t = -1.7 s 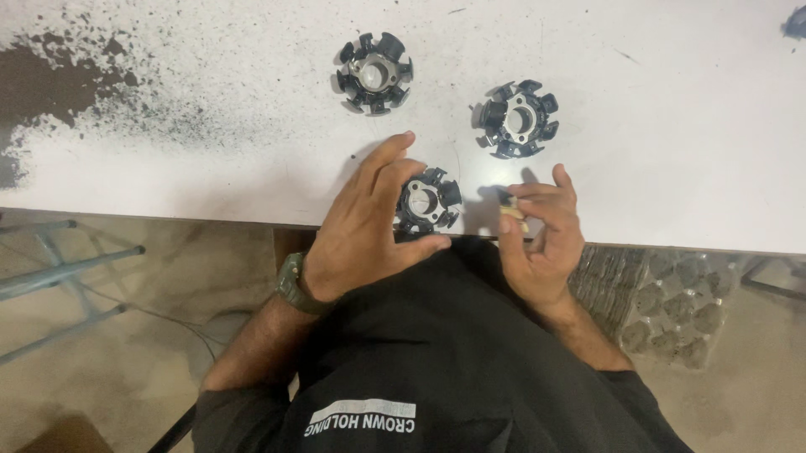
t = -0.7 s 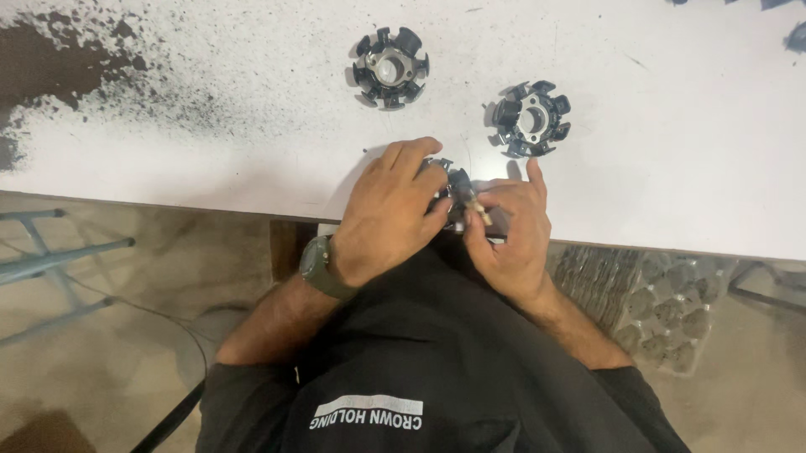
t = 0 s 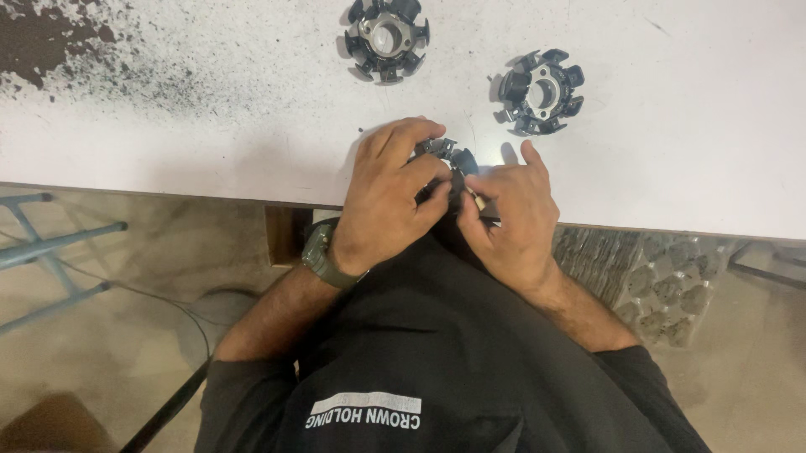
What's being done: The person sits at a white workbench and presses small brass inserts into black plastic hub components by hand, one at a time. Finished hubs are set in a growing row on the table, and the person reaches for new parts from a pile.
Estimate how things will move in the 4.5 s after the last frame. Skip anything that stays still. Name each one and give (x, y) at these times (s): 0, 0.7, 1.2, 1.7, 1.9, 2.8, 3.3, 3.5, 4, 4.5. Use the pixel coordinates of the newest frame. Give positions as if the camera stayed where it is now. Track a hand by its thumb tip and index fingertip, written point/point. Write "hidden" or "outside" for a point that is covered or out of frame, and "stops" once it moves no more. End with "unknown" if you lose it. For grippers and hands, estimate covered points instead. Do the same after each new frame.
black hub with metal centre: (445, 174) (445, 172) (442, 175) (441, 178) (441, 178) (445, 180) (448, 180) (490, 194) (636, 146) (642, 149)
black hub with metal centre: (542, 93) (542, 93) (542, 93) (542, 93) (542, 93) (542, 93) (542, 93) (542, 93) (518, 141) (489, 179)
small hand tool with beige grip: (477, 199) (481, 200) (494, 186) (488, 179) (489, 179) (473, 190) (464, 186) (514, 205) (662, 149) (544, 194)
left hand: (444, 189)/(442, 177) (444, 178)/(438, 167) (435, 177)/(422, 157) (439, 173)/(437, 151) (435, 167)/(439, 152) (420, 176)/(424, 162) (428, 182)/(431, 166) (471, 171)/(466, 132) (505, 216)/(550, 89) (477, 197)/(502, 172)
right hand: (467, 195)/(474, 182) (469, 194)/(476, 183) (481, 182)/(492, 173) (477, 175)/(485, 165) (476, 175)/(484, 167) (464, 188)/(468, 182) (462, 189)/(461, 178) (503, 201)/(512, 190) (654, 154)/(668, 151) (539, 194)/(556, 189)

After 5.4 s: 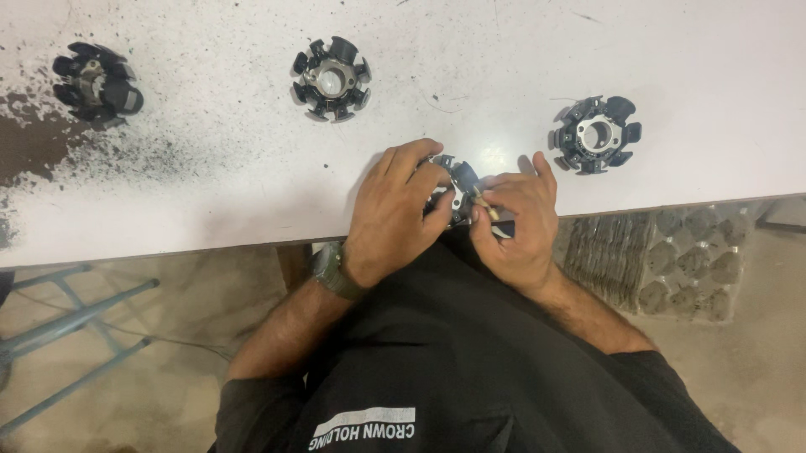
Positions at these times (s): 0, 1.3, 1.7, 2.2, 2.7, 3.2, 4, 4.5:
black hub with metal centre: (450, 191) (448, 190) (443, 196) (444, 195) (450, 199) (449, 197) (527, 121) (538, 113)
black hub with metal centre: (331, 79) (331, 79) (331, 79) (331, 79) (331, 79) (331, 79) (340, 73) (416, 179)
small hand tool with beige grip: (486, 208) (481, 214) (499, 201) (488, 195) (479, 207) (475, 207) (556, 115) (536, 156)
left hand: (448, 195)/(443, 180) (444, 193)/(442, 182) (425, 185)/(423, 149) (427, 192)/(430, 183) (437, 182)/(438, 170) (428, 189)/(427, 177) (388, 95)/outside (435, 205)/(419, 186)
right hand: (479, 204)/(491, 197) (472, 207)/(473, 197) (486, 197)/(495, 186) (477, 191)/(486, 181) (468, 203)/(473, 194) (464, 202)/(470, 194) (546, 119)/(556, 108) (529, 160)/(544, 153)

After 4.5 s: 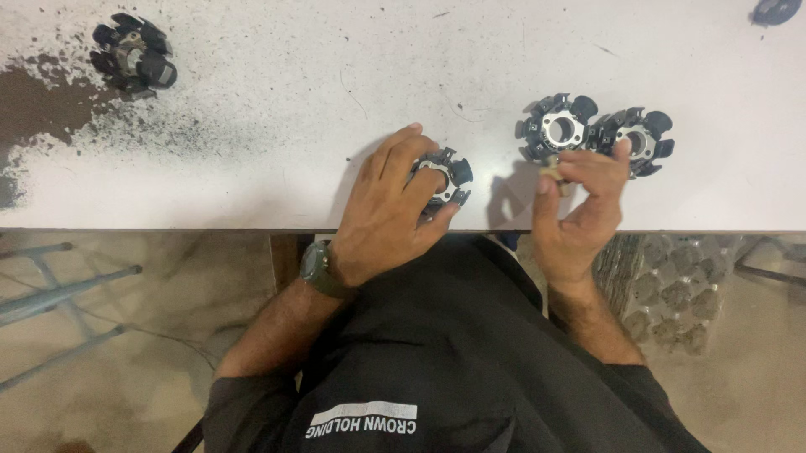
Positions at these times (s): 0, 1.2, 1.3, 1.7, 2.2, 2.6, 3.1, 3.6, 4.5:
small hand tool with beige grip: (552, 171) (482, 206) (478, 205) (474, 204) (480, 204) stops
left hand: (450, 209)/(437, 189) (440, 196)/(439, 182) (441, 199)/(440, 186) (440, 197)/(439, 183) (446, 187)/(440, 180) (438, 186)/(432, 182) (441, 188)/(436, 177) (447, 184)/(438, 181) (443, 191)/(438, 182)
right hand: (544, 174)/(560, 168) (467, 203)/(474, 192) (465, 204)/(471, 192) (464, 204)/(467, 190) (469, 203)/(477, 193) stops

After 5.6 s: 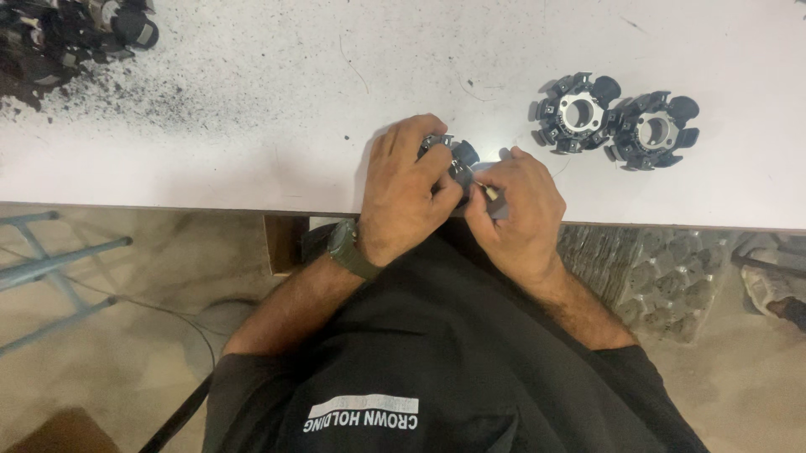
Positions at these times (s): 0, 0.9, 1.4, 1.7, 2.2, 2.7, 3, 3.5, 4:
small hand tool with beige grip: (489, 191) (479, 184) (489, 173) (488, 171) (489, 168) (489, 169) (490, 168) (491, 172) (480, 187)
left hand: (445, 174)/(446, 158) (442, 170)/(440, 159) (428, 212)/(410, 185) (420, 189)/(407, 184) (441, 157)/(444, 135) (440, 173)/(434, 144) (434, 157)/(439, 139) (441, 161)/(443, 144) (435, 160)/(436, 146)
right hand: (475, 187)/(483, 176) (471, 181)/(473, 170) (478, 168)/(489, 159) (474, 166)/(484, 156) (476, 163)/(487, 154) (475, 167)/(484, 155) (474, 164)/(485, 155) (476, 167)/(486, 158) (466, 184)/(474, 173)

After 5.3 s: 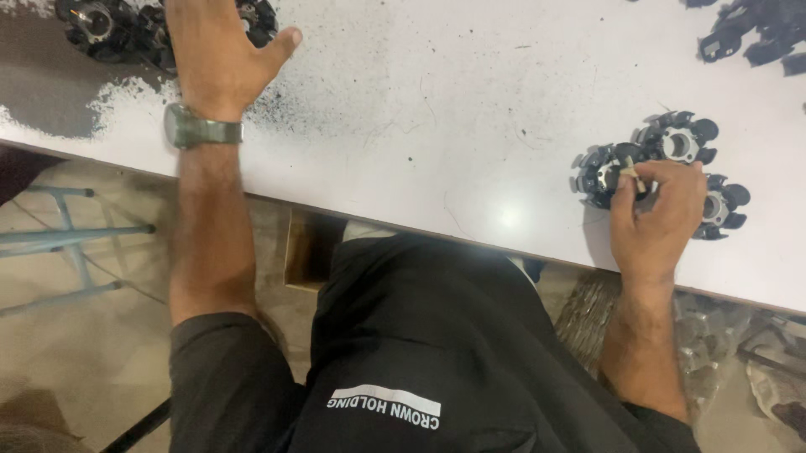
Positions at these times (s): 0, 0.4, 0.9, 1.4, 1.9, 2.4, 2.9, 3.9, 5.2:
black hub with metal centre: (615, 176) (641, 176) stops
black hub with metal centre: (239, 23) (394, 137) (483, 191) (479, 194) (479, 193) (483, 195) (481, 196) (480, 198) (473, 201)
small hand tool with beige grip: (633, 175) (634, 197) (558, 219) (510, 218) (507, 216) (515, 220) (514, 223) (510, 221) (514, 206)
left hand: (298, 41)/outside (422, 176)/(402, 78) (482, 216)/(495, 194) (474, 201)/(470, 190) (479, 204)/(479, 192) (477, 199)/(476, 191) (481, 206)/(478, 190) (474, 200)/(472, 192) (466, 191)/(467, 179)
right hand: (629, 186)/(638, 181) (631, 205)/(646, 206) (554, 222)/(570, 215) (499, 214)/(510, 205) (497, 213)/(506, 200) (504, 216)/(513, 206) (503, 217)/(514, 207) (501, 218)/(509, 208) (502, 204)/(510, 197)

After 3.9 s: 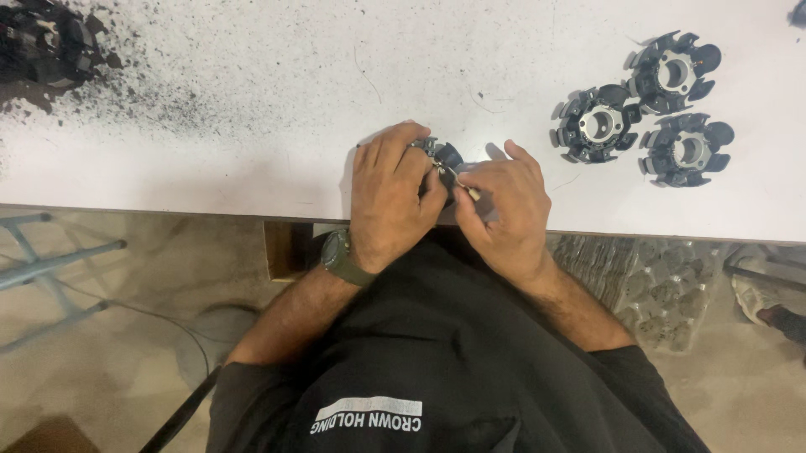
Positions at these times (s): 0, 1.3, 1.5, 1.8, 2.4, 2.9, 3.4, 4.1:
black hub with metal centre: (435, 171) (426, 176) (427, 180) (430, 182) (433, 184) (433, 186) (433, 185) (535, 140)
black hub with metal centre: (53, 44) (53, 44) (53, 44) (53, 44) (53, 44) (53, 44) (53, 44) (83, 43)
small hand tool with beige grip: (470, 191) (472, 174) (471, 175) (463, 190) (467, 184) (461, 193) (451, 192) (558, 135)
left hand: (431, 173)/(426, 165) (420, 166)/(418, 153) (423, 176)/(422, 165) (414, 164)/(412, 156) (426, 174)/(425, 161) (416, 173)/(413, 165) (416, 182)/(411, 173) (158, 85)/(17, 27)
right hand: (461, 188)/(466, 178) (460, 174)/(466, 165) (458, 174)/(464, 165) (452, 185)/(456, 179) (455, 180)/(462, 169) (449, 189)/(451, 182) (445, 186)/(446, 181) (554, 140)/(566, 136)

